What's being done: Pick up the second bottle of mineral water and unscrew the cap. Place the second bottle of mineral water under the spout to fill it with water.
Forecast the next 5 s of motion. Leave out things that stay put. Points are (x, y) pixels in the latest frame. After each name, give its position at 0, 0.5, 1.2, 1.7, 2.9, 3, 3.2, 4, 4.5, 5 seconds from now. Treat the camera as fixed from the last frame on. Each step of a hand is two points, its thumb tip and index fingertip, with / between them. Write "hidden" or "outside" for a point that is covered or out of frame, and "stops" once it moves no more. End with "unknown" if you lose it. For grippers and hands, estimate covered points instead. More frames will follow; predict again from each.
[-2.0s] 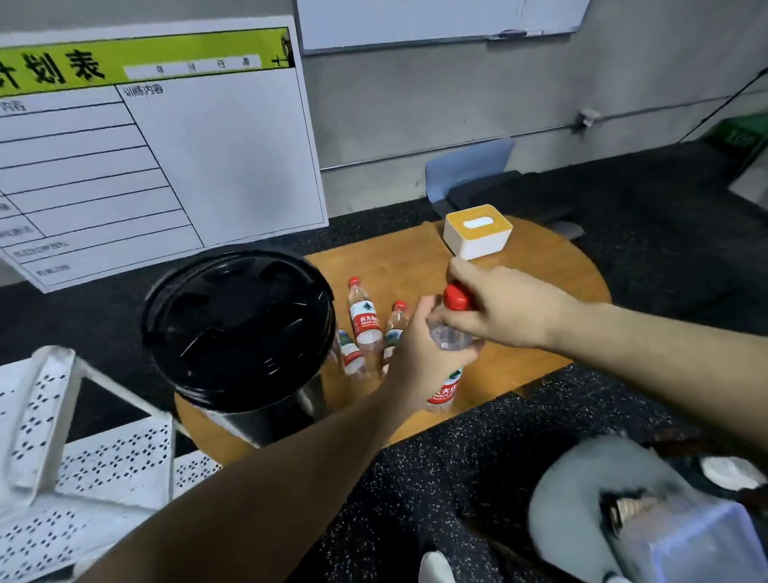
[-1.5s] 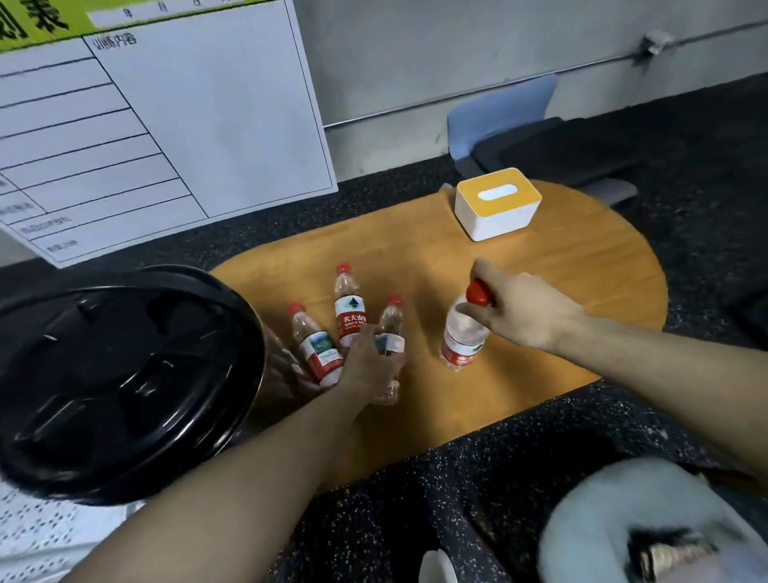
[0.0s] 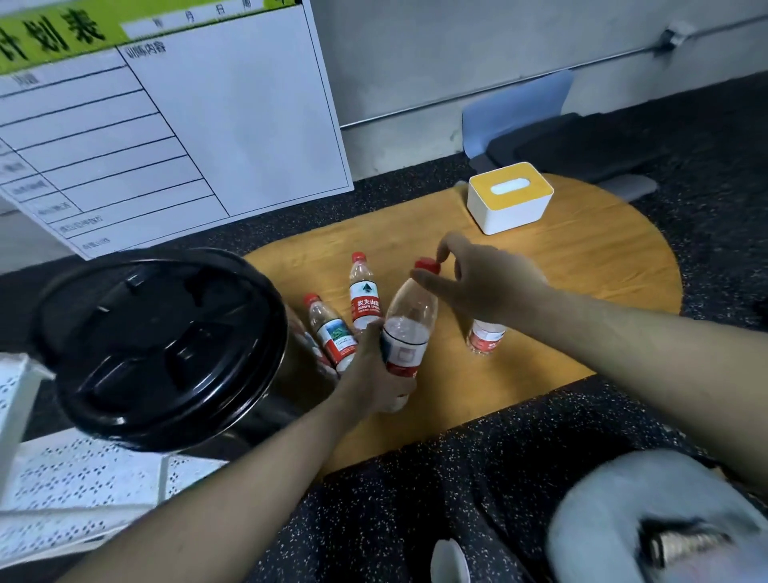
clear water bottle with red label: (408, 337) (319, 462) outside outside (255, 562) (269, 559) (290, 540) (307, 514) (300, 525) (293, 528)
red bottle cap: (427, 266) (371, 330) (197, 531) (203, 517) (264, 459) (259, 454) (256, 456) (254, 478) (266, 546) (266, 547)
left hand: (415, 383)/(388, 321) (356, 517)/(312, 409) outside/(164, 550) outside/(152, 534) outside/(245, 543) outside/(260, 534) (301, 575)/(285, 517) (320, 543)/(301, 492) (311, 539)/(303, 503) (314, 534)/(310, 514)
right hand: (413, 273)/(442, 259) (320, 378)/(393, 414) outside outside/(144, 565) (215, 510)/(226, 500) (214, 505)/(224, 496) (213, 500)/(226, 492) (210, 522)/(220, 510) outside/(238, 556) outside/(234, 550)

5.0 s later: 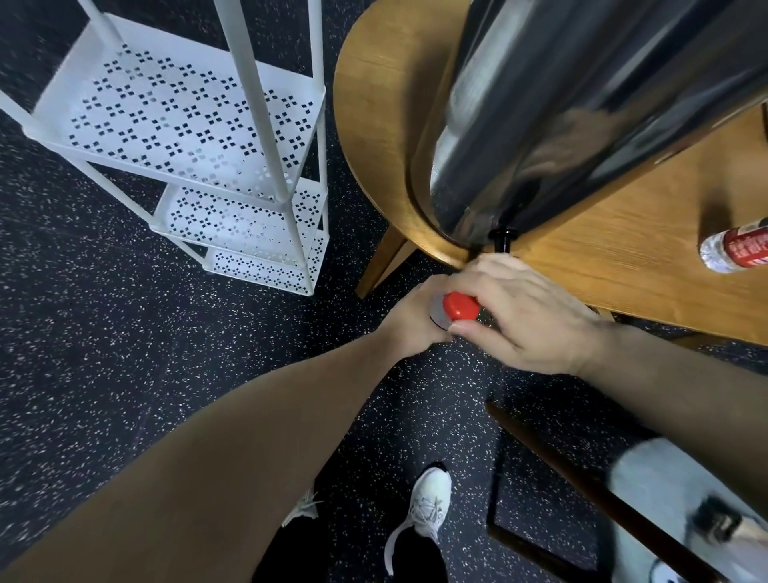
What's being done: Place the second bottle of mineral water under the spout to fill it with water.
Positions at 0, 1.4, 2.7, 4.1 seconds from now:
clear water bottle with red label: (438, 313) (451, 305) stops
red bottle cap: (461, 307) (551, 261) stops
left hand: (467, 331)/(455, 311) (453, 339)/(451, 281) stops
right hand: (450, 317)/(442, 285) (540, 271)/(543, 253) (541, 268)/(542, 247) (543, 267)/(541, 246)

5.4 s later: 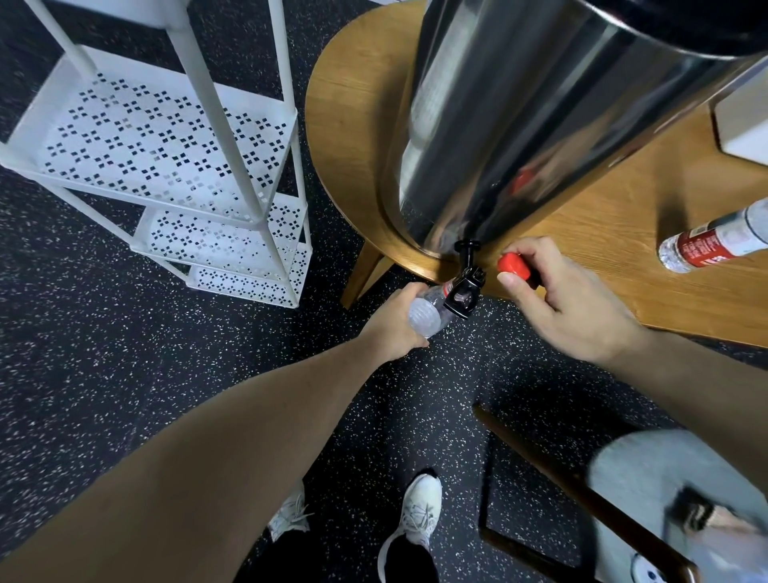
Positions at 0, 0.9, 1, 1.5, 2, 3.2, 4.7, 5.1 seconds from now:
red bottle cap: (514, 267) (518, 269) (518, 269) (518, 269) (517, 269) (518, 269) (519, 273) (519, 287)
right hand: (505, 277)/(507, 258) (509, 281)/(510, 260) (508, 281)/(509, 260) (509, 281)/(509, 258) (509, 280)/(510, 257) (510, 280)/(511, 261) (509, 286)/(510, 265) (504, 303)/(520, 286)

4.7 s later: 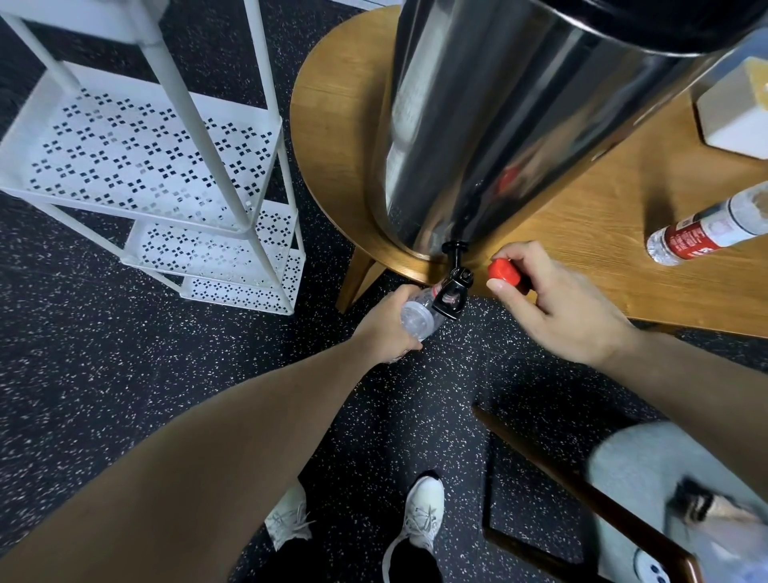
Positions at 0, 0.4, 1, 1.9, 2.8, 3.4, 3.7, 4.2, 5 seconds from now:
red bottle cap: (504, 273) (505, 287) (512, 293) (503, 311) (536, 297) (544, 297) (542, 302) (517, 307) (473, 277)
right hand: (494, 286)/(495, 265) (491, 303)/(507, 285) (493, 306)/(510, 284) (486, 324)/(501, 303) (524, 306)/(529, 293) (533, 303)/(537, 292) (530, 310)/(536, 298) (502, 316)/(510, 301) (457, 289)/(465, 269)

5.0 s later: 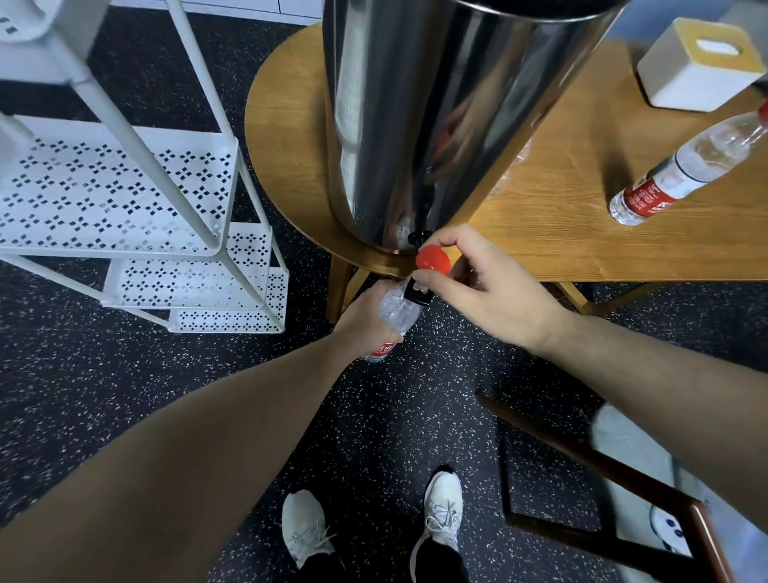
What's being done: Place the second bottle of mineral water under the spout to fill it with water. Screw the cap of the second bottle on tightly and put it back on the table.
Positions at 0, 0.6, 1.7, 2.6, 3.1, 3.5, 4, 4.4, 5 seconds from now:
clear water bottle with red label: (397, 314) (396, 314) (397, 312) (395, 313) (396, 312) (397, 312) (384, 331) (385, 362) (419, 374)
red bottle cap: (433, 260) (421, 261) (416, 259) (405, 256) (403, 255) (421, 226) (483, 230) (439, 324) (482, 331)
black dispenser tap lever: (419, 290) (419, 290) (415, 292) (412, 292) (412, 290) (432, 254) stops
left hand: (403, 339)/(397, 281) (403, 339)/(397, 282) (406, 340)/(400, 285) (404, 338)/(398, 285) (404, 336)/(399, 286) (401, 340)/(398, 289) (390, 362)/(385, 309) (392, 393)/(392, 336) (417, 407)/(427, 325)
right hand: (419, 273)/(426, 254) (408, 270)/(412, 258) (403, 266)/(404, 262) (401, 259)/(403, 268) (403, 256)/(403, 266) (424, 209)/(421, 232) (495, 210)/(479, 228) (430, 338)/(423, 306) (470, 352)/(455, 301)

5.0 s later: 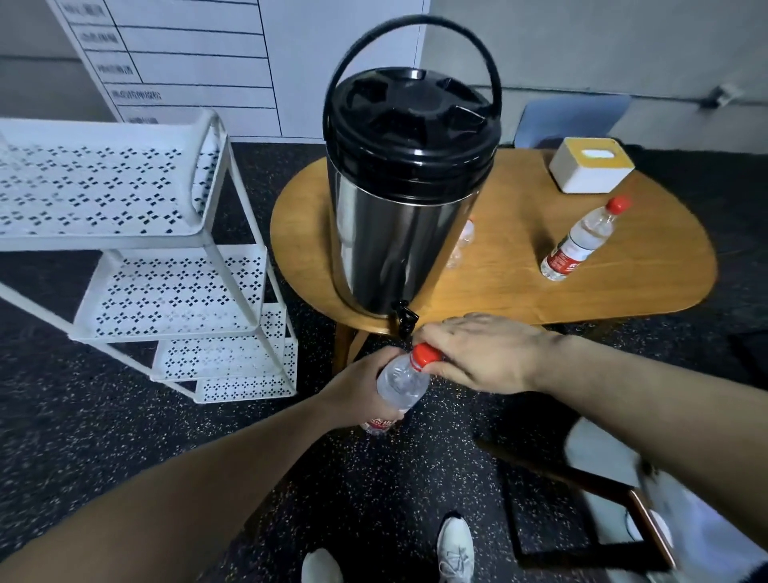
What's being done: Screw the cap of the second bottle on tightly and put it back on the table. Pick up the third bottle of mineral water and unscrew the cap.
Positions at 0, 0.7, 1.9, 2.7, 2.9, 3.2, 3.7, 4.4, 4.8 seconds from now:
clear water bottle with red label: (400, 388) (444, 360) (557, 261) (536, 254) stops
clear water bottle with red label: hidden hidden (456, 207) (456, 207) (459, 201) (447, 209) (477, 198) (535, 194) (522, 243)
red bottle cap: (426, 355) (517, 307) (658, 177) (591, 195) (593, 201) (596, 201) (605, 195) hidden hidden
left hand: (404, 418)/(407, 362) (451, 397)/(472, 331) (598, 262)/(607, 210) (508, 198)/(500, 179) (499, 200)/(474, 186) (491, 220)/(461, 192) (522, 215)/(487, 194) (555, 242)/(539, 179) (492, 296)/(515, 216)
right hand: (421, 366)/(414, 341) (492, 330)/(516, 297) (640, 172)/(653, 183) (576, 203)/(576, 188) (578, 207)/(572, 189) (582, 213)/(573, 189) (599, 164)/(591, 174) (629, 101)/(634, 103) (618, 128)/(623, 183)

